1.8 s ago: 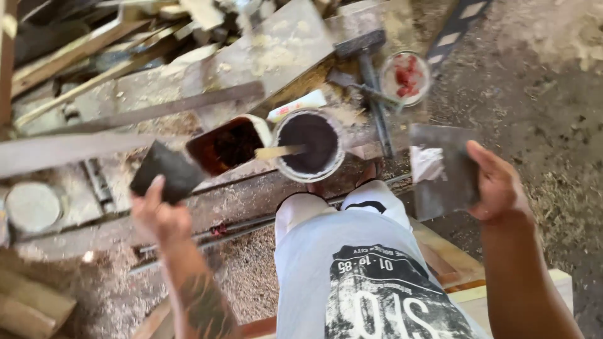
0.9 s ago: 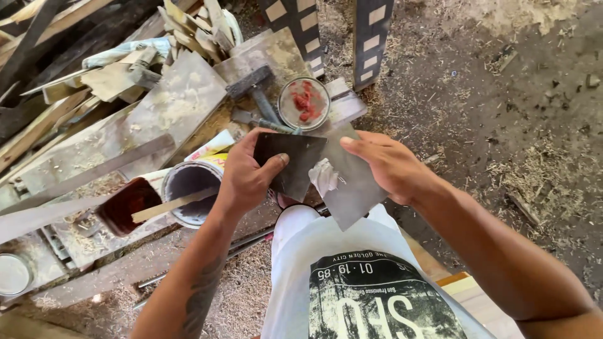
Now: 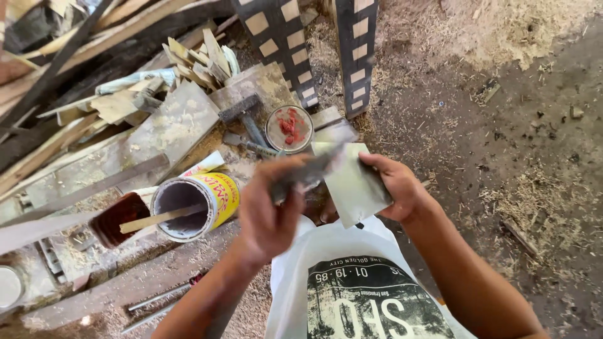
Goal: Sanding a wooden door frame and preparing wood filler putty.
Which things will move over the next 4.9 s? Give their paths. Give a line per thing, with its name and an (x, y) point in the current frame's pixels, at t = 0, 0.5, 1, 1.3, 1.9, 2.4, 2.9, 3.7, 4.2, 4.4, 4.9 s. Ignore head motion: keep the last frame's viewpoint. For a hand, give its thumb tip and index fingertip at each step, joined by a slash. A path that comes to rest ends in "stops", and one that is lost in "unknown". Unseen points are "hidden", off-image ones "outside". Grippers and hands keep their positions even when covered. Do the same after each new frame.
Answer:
small dark metal scraper: (306, 171) (326, 201) (280, 170) (295, 164) (301, 153) (301, 157) (300, 157) (299, 157) (302, 157) (298, 157) (306, 155)
large steel scraper plate with putty: (353, 184) (345, 170) (387, 102) (418, 54) (462, 59) (464, 56) (462, 58) (461, 61) stops
left hand: (293, 183)/(289, 159) (324, 229)/(324, 229) (279, 191)/(271, 183) (296, 174)/(286, 162) (315, 156)/(304, 145) (313, 158)/(301, 148) (314, 159)/(302, 149) (312, 160)/(301, 150) (312, 159)/(301, 149) (311, 158)/(300, 148) (315, 158)/(306, 147)
right hand: (366, 155)/(345, 165) (361, 155)/(343, 148) (397, 78)/(377, 83) (427, 27)/(412, 41) (486, 67)/(466, 43) (478, 46)/(464, 40) (466, 38)/(458, 48) (466, 42)/(457, 50) (464, 44)/(455, 52) (470, 55)/(458, 52) (481, 58)/(465, 51)

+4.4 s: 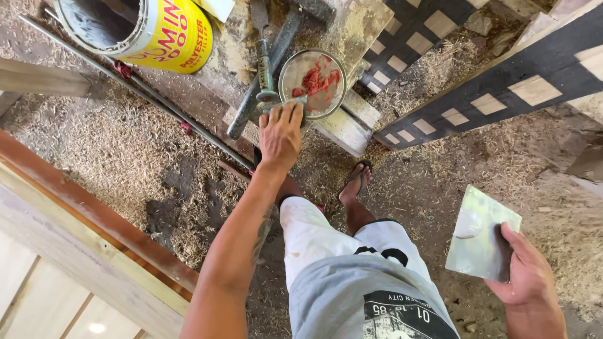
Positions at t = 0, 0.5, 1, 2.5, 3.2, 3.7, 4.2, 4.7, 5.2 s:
small dark metal scraper: (285, 106) (292, 115) (285, 107) (290, 160) (294, 121) (294, 117) (303, 178) (431, 239) (450, 240)
large steel scraper plate with putty: (482, 234) (482, 232) (480, 237) (455, 214) (477, 240) (475, 235) (454, 221) (444, 217) (441, 214)
left hand: (294, 123)/(298, 103) (297, 128)/(304, 110) (294, 121)/(298, 101) (283, 170)/(290, 151) (303, 139)/(308, 116) (300, 136)/(306, 115) (290, 184)/(300, 164) (416, 277)/(438, 238) (434, 283)/(460, 242)
right hand: (499, 242)/(498, 225) (499, 252)/(501, 229) (483, 258)/(497, 228) (492, 208)/(472, 206) (508, 235)/(491, 226) (508, 233)/(490, 225) (493, 215)/(473, 205) (478, 217)/(458, 188) (477, 215)/(456, 187)

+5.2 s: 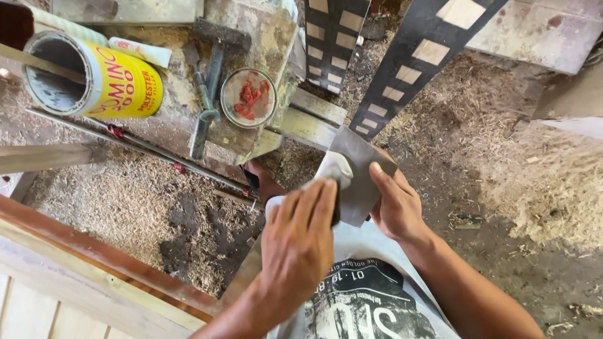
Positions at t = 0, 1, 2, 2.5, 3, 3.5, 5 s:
small dark metal scraper: (330, 186) (326, 196) (297, 176) (330, 205) (336, 209) (315, 210) outside
large steel scraper plate with putty: (356, 177) (358, 175) (361, 196) (346, 149) (359, 178) (401, 146) (299, 312)
left hand: (330, 225)/(334, 185) (325, 229)/(340, 203) (286, 173)/(298, 150) (313, 200)/(326, 178) (322, 234)/(335, 216) (317, 244)/(326, 236) outside
right hand: (380, 169)/(366, 152) (383, 147)/(355, 151) (358, 153)/(349, 158) (362, 130)/(354, 139) (373, 153)/(346, 168) (412, 119)/(391, 123) (305, 297)/(286, 300)

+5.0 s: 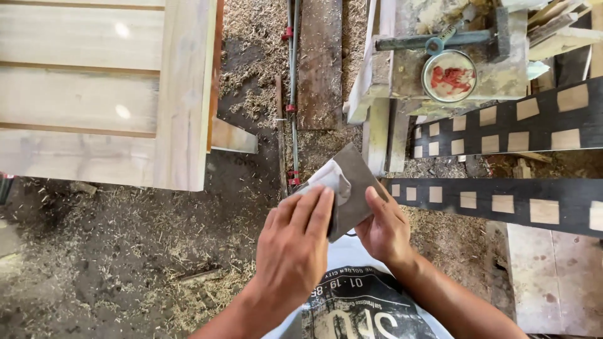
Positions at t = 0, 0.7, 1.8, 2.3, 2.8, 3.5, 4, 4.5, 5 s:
small dark metal scraper: (322, 190) (370, 200) (420, 240) (395, 231) (330, 233) (297, 284) outside outside outside
large steel scraper plate with putty: (347, 190) (378, 190) (397, 201) (416, 204) (409, 216) (331, 259) (315, 308) (312, 325) (309, 291)
left hand: (329, 234)/(331, 197) (384, 236)/(378, 197) (399, 272)/(416, 225) (410, 256)/(424, 244) (313, 243)/(307, 212) (288, 289)/(281, 266) outside outside outside
right hand: (373, 188)/(348, 174) (408, 184)/(379, 170) (428, 164)/(391, 173) (432, 157)/(403, 171) (410, 171)/(403, 181) (308, 230)/(315, 232) (314, 290)/(301, 284) (313, 296)/(299, 304) (337, 278)/(313, 255)

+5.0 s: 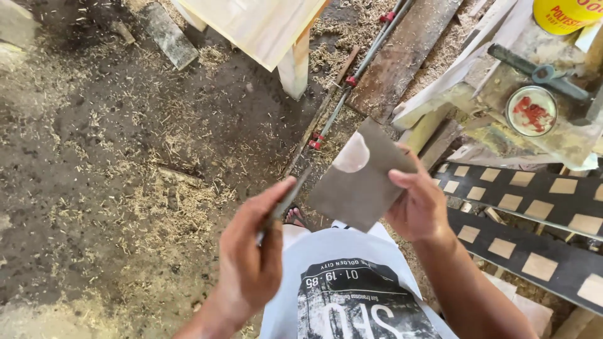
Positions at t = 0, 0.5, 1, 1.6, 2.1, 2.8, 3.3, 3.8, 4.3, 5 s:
small dark metal scraper: (284, 204) (386, 177) (421, 173) (439, 172) (431, 172) (424, 178) (413, 174) (296, 187) (278, 174) (266, 151)
large steel scraper plate with putty: (361, 175) (381, 164) (398, 162) (411, 172) (416, 172) (405, 165) (405, 165) (371, 172) (335, 161) (339, 184)
left hand: (271, 214)/(277, 180) (396, 211)/(402, 173) (431, 205)/(436, 164) (443, 203)/(447, 163) (434, 201)/(436, 160) (434, 220)/(437, 176) (408, 209)/(429, 177) (313, 209)/(313, 196) (273, 188)/(272, 169) (249, 152)/(260, 126)
right hand: (400, 172)/(384, 146) (411, 179)/(395, 141) (433, 178)/(412, 141) (443, 186)/(424, 151) (444, 187)/(424, 153) (437, 178)/(414, 143) (425, 126)/(391, 141) (403, 170)/(375, 132) (352, 124)/(338, 123) (341, 141)/(328, 152)

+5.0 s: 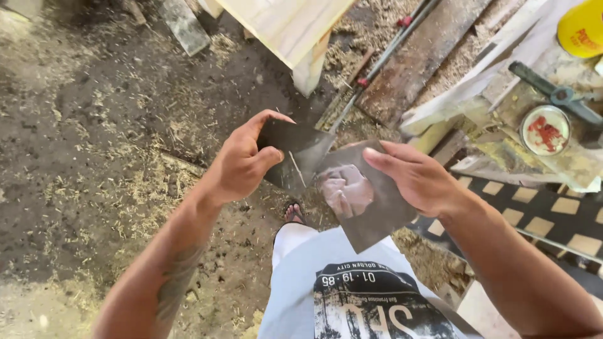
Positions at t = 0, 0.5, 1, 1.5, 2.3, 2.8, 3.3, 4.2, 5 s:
small dark metal scraper: (294, 153) (330, 177) (375, 162) (379, 195) (307, 200) (382, 222) (424, 194) (448, 182) (444, 180)
large steel scraper plate with putty: (364, 193) (361, 181) (376, 180) (385, 182) (417, 153) (404, 178) (414, 184) (425, 178) (433, 179)
left hand: (277, 153)/(291, 128) (312, 176)/(324, 151) (338, 184)/(355, 157) (366, 231)/(387, 223) (291, 215)/(293, 193) (383, 228)/(382, 192) (437, 232)/(442, 191) (457, 214)/(462, 176) (457, 215)/(461, 174)
right hand: (371, 151)/(354, 160) (357, 137)/(345, 161) (390, 142)/(365, 154) (416, 170)/(382, 152) (459, 131)/(430, 126) (447, 159)/(415, 154) (457, 175)/(418, 161) (466, 174)/(434, 161) (472, 175)/(436, 160)

